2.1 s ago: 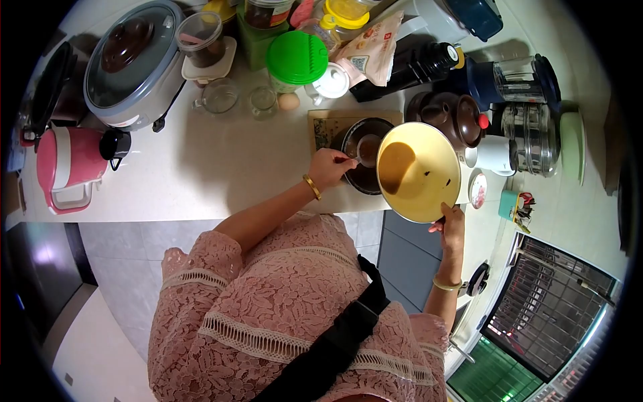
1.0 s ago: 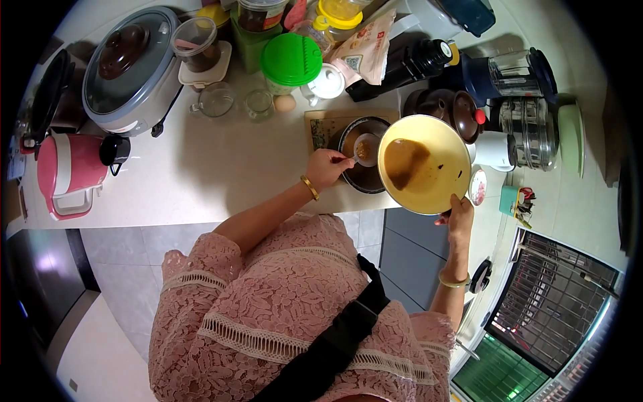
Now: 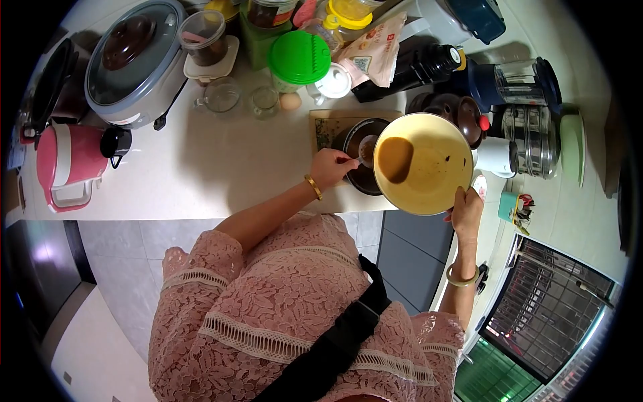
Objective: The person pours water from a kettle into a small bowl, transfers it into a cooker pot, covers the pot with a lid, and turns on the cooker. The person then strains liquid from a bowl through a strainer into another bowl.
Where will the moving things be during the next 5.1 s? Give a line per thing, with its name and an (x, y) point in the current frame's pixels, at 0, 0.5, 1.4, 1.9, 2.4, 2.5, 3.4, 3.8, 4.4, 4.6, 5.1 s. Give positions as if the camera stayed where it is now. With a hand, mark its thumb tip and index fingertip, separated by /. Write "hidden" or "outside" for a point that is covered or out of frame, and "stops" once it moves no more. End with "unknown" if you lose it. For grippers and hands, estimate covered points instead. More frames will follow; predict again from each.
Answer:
right hand: (462, 187)/(455, 199) (463, 185)/(455, 196) (463, 182)/(458, 193) (451, 198)/(442, 208) (446, 204)/(435, 208) (446, 204)/(435, 208) (460, 201)/(452, 211) (462, 196)/(455, 208) (463, 186)/(455, 198) (461, 184)/(456, 196) (461, 182)/(459, 193)

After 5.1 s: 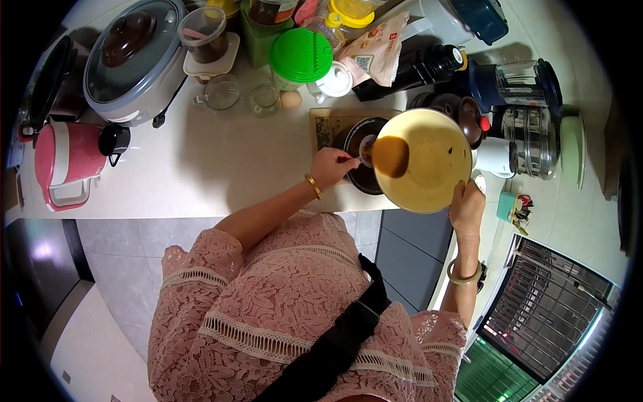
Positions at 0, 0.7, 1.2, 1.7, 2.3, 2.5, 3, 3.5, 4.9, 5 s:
yellow enamel bowl: (423, 161) (422, 174) (428, 175) (427, 168) (426, 178) (424, 176) (425, 172) (425, 165) (430, 174) (430, 174)
right hand: (461, 182)/(460, 193) (451, 202)/(441, 210) (454, 206)/(444, 212) (442, 205)/(430, 209) (457, 205)/(448, 213) (459, 201)/(450, 212) (466, 189)/(459, 204) (466, 181)/(464, 192) (465, 199)/(457, 207) (467, 198)/(459, 207)

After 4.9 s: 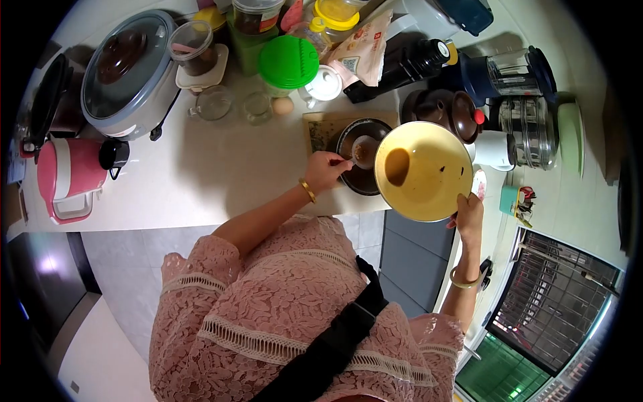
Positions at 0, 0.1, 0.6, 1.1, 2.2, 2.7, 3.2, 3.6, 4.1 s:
right hand: (462, 194)/(454, 203) (463, 194)/(456, 203) (465, 188)/(459, 201) (461, 177)/(460, 188) (466, 184)/(460, 198) (465, 183)/(462, 195) (466, 184)/(465, 194) (463, 182)/(464, 190) (464, 180)/(465, 188)

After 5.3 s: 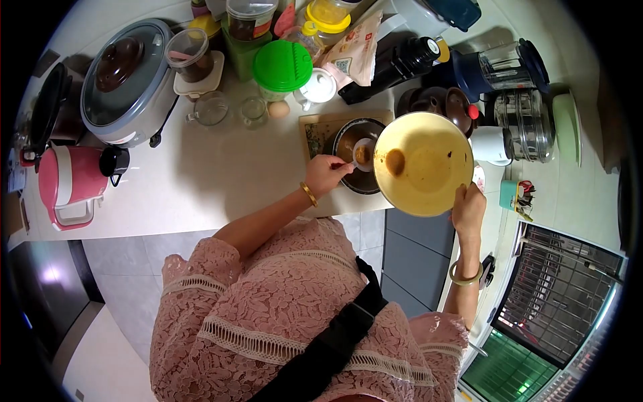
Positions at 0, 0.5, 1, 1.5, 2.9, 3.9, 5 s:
yellow enamel bowl: (423, 164) (415, 153) (412, 150) (412, 151) (429, 153) (432, 156) (437, 173)
left hand: (350, 168)/(347, 168) (353, 170)/(349, 169) (352, 168)/(350, 168) (353, 167)/(349, 167) (363, 168)/(359, 168) (362, 169)/(359, 172) (351, 164)/(350, 166)
right hand: (462, 186)/(460, 195) (454, 168)/(458, 175) (450, 167)/(455, 170) (452, 174)/(457, 173) (466, 187)/(472, 178) (465, 192)/(472, 181) (458, 208)/(449, 216)

